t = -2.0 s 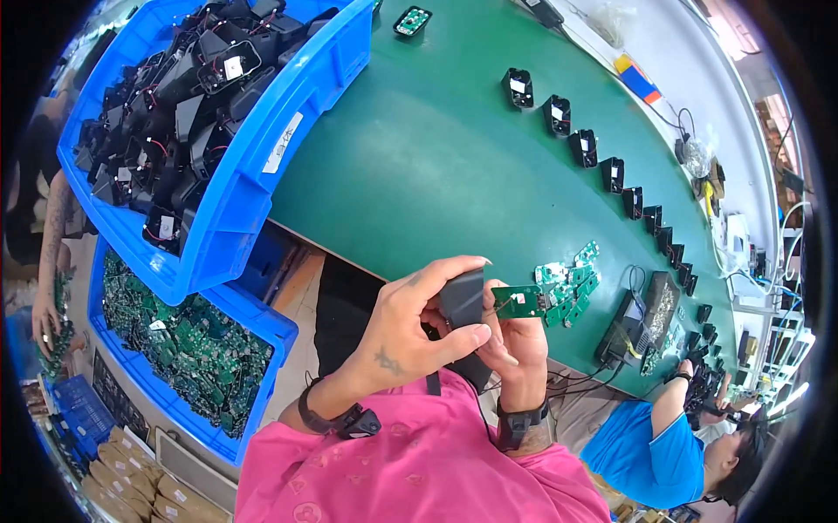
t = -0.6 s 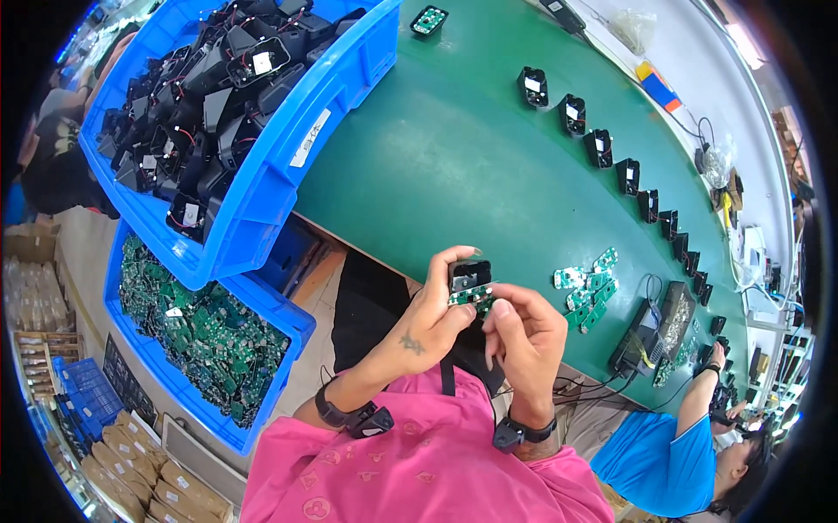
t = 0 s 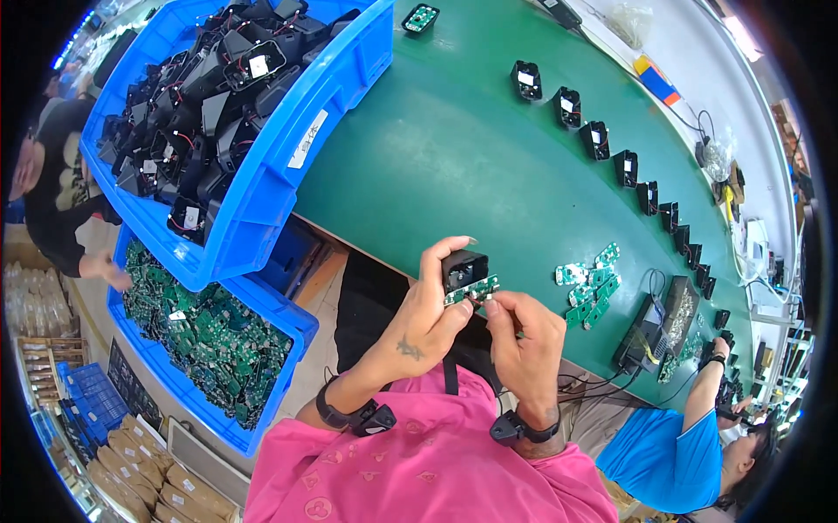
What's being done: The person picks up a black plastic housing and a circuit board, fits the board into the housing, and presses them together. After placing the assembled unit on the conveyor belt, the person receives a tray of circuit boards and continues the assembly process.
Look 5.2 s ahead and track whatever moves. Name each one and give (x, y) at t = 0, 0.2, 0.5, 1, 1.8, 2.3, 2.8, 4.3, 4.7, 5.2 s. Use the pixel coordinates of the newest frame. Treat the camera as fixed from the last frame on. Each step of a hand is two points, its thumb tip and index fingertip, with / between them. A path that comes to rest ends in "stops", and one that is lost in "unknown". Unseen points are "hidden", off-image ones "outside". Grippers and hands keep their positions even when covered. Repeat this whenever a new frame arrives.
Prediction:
black plastic housing: (465, 272) (472, 280) (480, 287) (487, 284) (449, 280) (462, 287) (455, 281) (458, 214) (452, 149) (440, 40)
green circuit board: (471, 292) (473, 301) (479, 308) (484, 302) (451, 282) (469, 300) (452, 298) (455, 212) (450, 147) (440, 40)
left hand: (464, 304)/(463, 242) (464, 314)/(468, 247) (470, 321)/(479, 254) (471, 318)/(481, 255) (458, 307)/(463, 250) (465, 290)/(468, 244) (443, 293)/(447, 245) (445, 210)/(460, 204) (440, 145)/(444, 129) (432, 36)/(427, 22)
right hand: (499, 300)/(499, 298) (490, 316)/(493, 314) (493, 325)/(495, 321) (492, 316)/(494, 315) (477, 286)/(481, 294) (487, 293)/(495, 313) (467, 296)/(472, 304) (511, 245)/(497, 222) (586, 328)/(562, 306) (712, 386)/(710, 377)

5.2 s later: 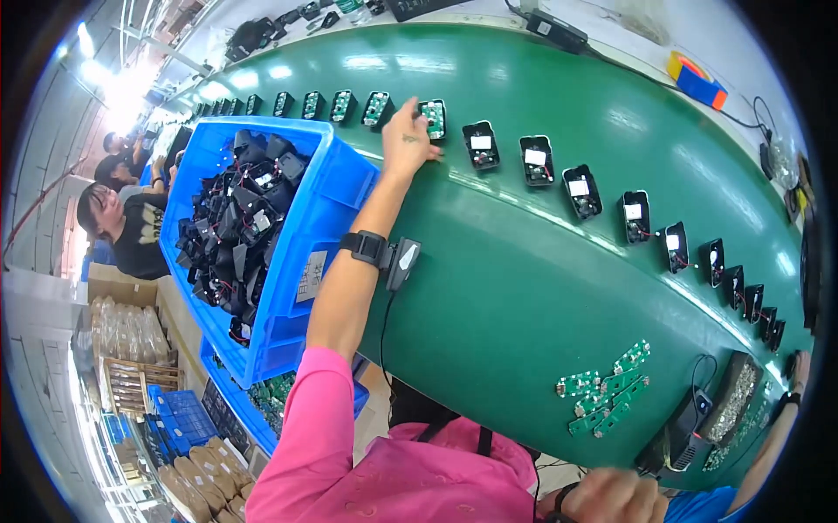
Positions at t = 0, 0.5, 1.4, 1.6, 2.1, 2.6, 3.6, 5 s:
black plastic housing: (432, 120) (378, 114) stops
green circuit board: (432, 120) (377, 114) stops
black plastic housing: (481, 144) (490, 143) (480, 379) (467, 381) (434, 404) (417, 408) (426, 397) (432, 377)
green circuit board: hidden hidden (575, 395) (512, 393) (539, 370) (517, 391) (495, 381) (447, 376)
left hand: (421, 120)/(415, 103) (493, 170)/(478, 123) (499, 403)/(506, 362) (487, 399)/(484, 339) (466, 426)/(461, 359) (453, 436)/(438, 361) (459, 421)/(454, 353) (454, 381)/(445, 343)
right hand: outside (640, 361)/(665, 344) (582, 391)/(586, 376) (521, 381)/(518, 376) (547, 360)/(539, 359) (515, 383)/(492, 388) (508, 378)/(503, 368) (434, 378)/(442, 377)

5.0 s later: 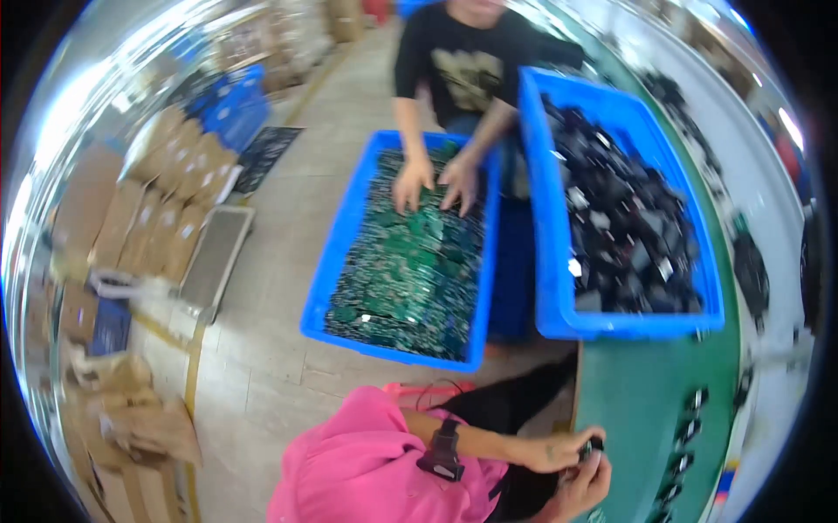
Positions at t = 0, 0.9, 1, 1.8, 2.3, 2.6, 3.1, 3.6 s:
black plastic housing: (592, 448) (608, 453) (607, 456) (600, 464) (588, 444) (594, 453) (596, 458) (612, 452)
green circuit board: (587, 454) (605, 459) (604, 462) (595, 470) (591, 451) (594, 456) (587, 463) (605, 458)
left hand: (576, 457)/(601, 436) (578, 462)/(610, 440) (577, 464)/(609, 443) (563, 471)/(601, 457) (566, 455)/(593, 430) (575, 465)/(598, 437) (578, 463)/(601, 450) (587, 444)/(623, 426)
right hand: (598, 452)/(588, 452) (591, 476)/(592, 478) (591, 478)/(592, 479) (578, 480)/(578, 480) (588, 461)/(587, 464) (583, 462)/(583, 457) (585, 465)/(573, 472) (596, 467)/(588, 471)

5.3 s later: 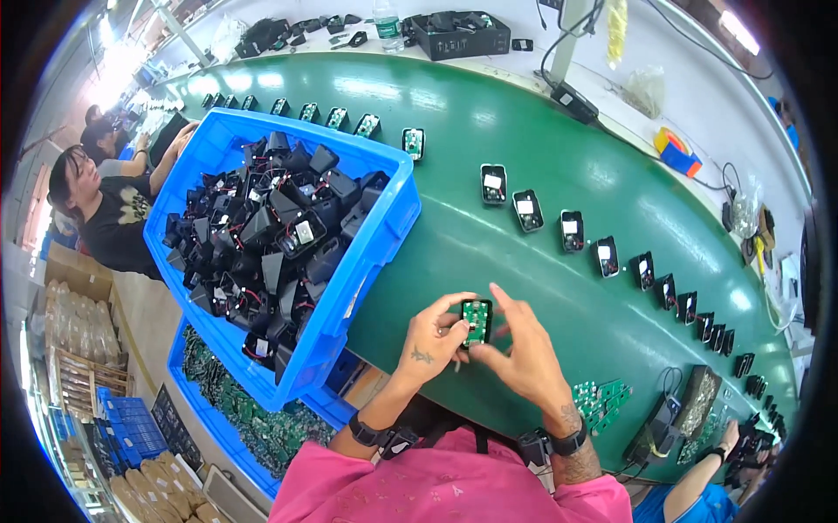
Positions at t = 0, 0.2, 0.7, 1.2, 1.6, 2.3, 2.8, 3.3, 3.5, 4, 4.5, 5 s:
black plastic housing: (475, 323) (461, 292) (446, 148) (428, 158) stops
green circuit board: (475, 322) (460, 292) (446, 148) (427, 157) stops
black plastic housing: (492, 183) (492, 183) (490, 183) (487, 183) (444, 349) (433, 400) (437, 406) (461, 403) (464, 401) (475, 397) stops
green circuit board: hidden hidden hidden hidden hidden (575, 394) (490, 429) (507, 406) (504, 404) (477, 405) (484, 411) (482, 411)
left hand: (468, 327)/(474, 300) (459, 307)/(456, 280) (465, 318)/(463, 299) (459, 313)/(455, 295) (456, 352)/(446, 326) (439, 412)/(437, 382) (437, 406)/(441, 382) (496, 423)/(456, 382) (493, 419)/(454, 381) (482, 421)/(483, 378) (480, 418)/(486, 382) (473, 427)/(482, 384)
right hand: (487, 337)/(496, 300) (479, 323)/(474, 267) (464, 186)/(468, 140) (485, 214)/(479, 166) (452, 370)/(450, 339) (547, 410)/(576, 388) (507, 435)/(502, 419) (495, 424)/(488, 417) (493, 422)/(488, 420) (500, 414)/(493, 389) (494, 415)/(488, 403) (497, 414)/(496, 415)

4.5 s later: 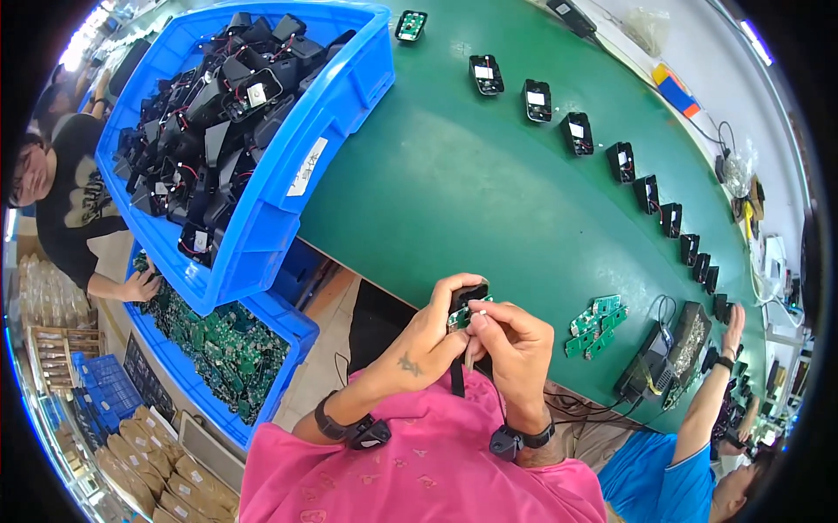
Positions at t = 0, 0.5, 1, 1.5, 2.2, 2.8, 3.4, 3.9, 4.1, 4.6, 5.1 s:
black plastic housing: (467, 299) (462, 299) (470, 319) (472, 314) (459, 296) (487, 309) (490, 303) (496, 296) (486, 298) (491, 296) (476, 260)
green circuit board: (467, 314) (465, 313) (468, 333) (469, 327) (457, 307) (485, 315) (490, 318) (487, 303) (479, 301) (486, 297) (472, 260)
left hand: (461, 325)/(469, 278) (454, 335)/(465, 279) (449, 353)/(481, 299) (448, 349)/(473, 297) (459, 330)/(461, 276) (481, 312)/(487, 268) (473, 302)/(483, 254) (459, 314)/(469, 264) (459, 308)/(460, 268) (463, 300)/(466, 268) (452, 259)/(458, 231)
right hand: (480, 320)/(473, 304) (484, 319)/(483, 319) (481, 346)/(483, 343) (482, 341)/(487, 345) (471, 313)/(478, 311) (502, 292)/(500, 316) (501, 311)/(501, 316) (488, 300)/(493, 315) (486, 299)/(493, 286) (487, 296)/(490, 267) (471, 293)/(491, 223)

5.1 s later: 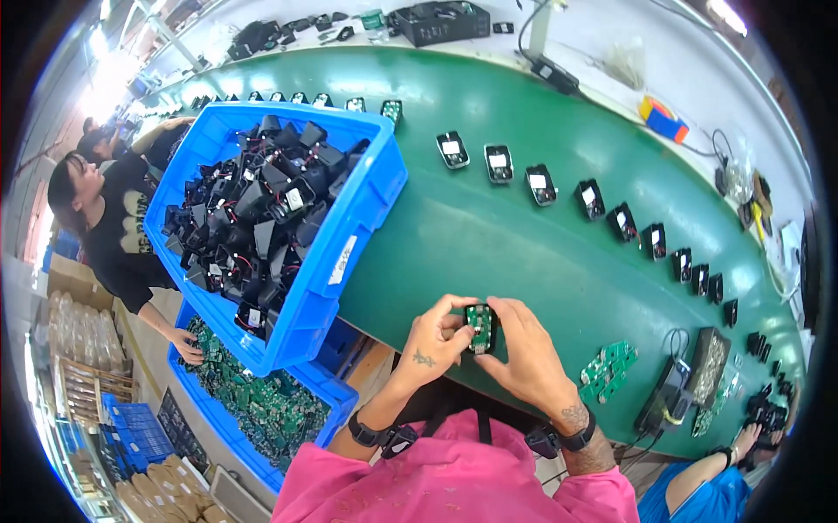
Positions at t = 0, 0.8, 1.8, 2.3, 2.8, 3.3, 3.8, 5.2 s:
black plastic housing: (479, 328) (468, 115) (442, 136) (442, 136) (442, 136) (442, 136) (442, 136) hidden
green circuit board: (478, 328) (467, 116) (442, 134) (442, 134) (442, 134) (442, 134) (442, 134) hidden
black plastic housing: (452, 149) (443, 145) (456, 335) (467, 370) (474, 367) (465, 366) (474, 380) (450, 373)
green circuit board: hidden hidden hidden (598, 378) (582, 382) (571, 359) (523, 385) (473, 345)
left hand: (467, 328)/(471, 303) (464, 169)/(427, 135) (481, 360)/(461, 306) (470, 391)/(456, 336) (471, 387)/(460, 334) (440, 356)/(455, 325) (486, 391)/(485, 385) (480, 381)/(478, 331)
right hand: (484, 355)/(494, 295) (480, 146)/(487, 112) (475, 339)/(481, 341) (546, 398)/(582, 373) (552, 406)/(586, 380) (568, 374)/(571, 371) (526, 381)/(513, 383) (482, 345)/(489, 328)

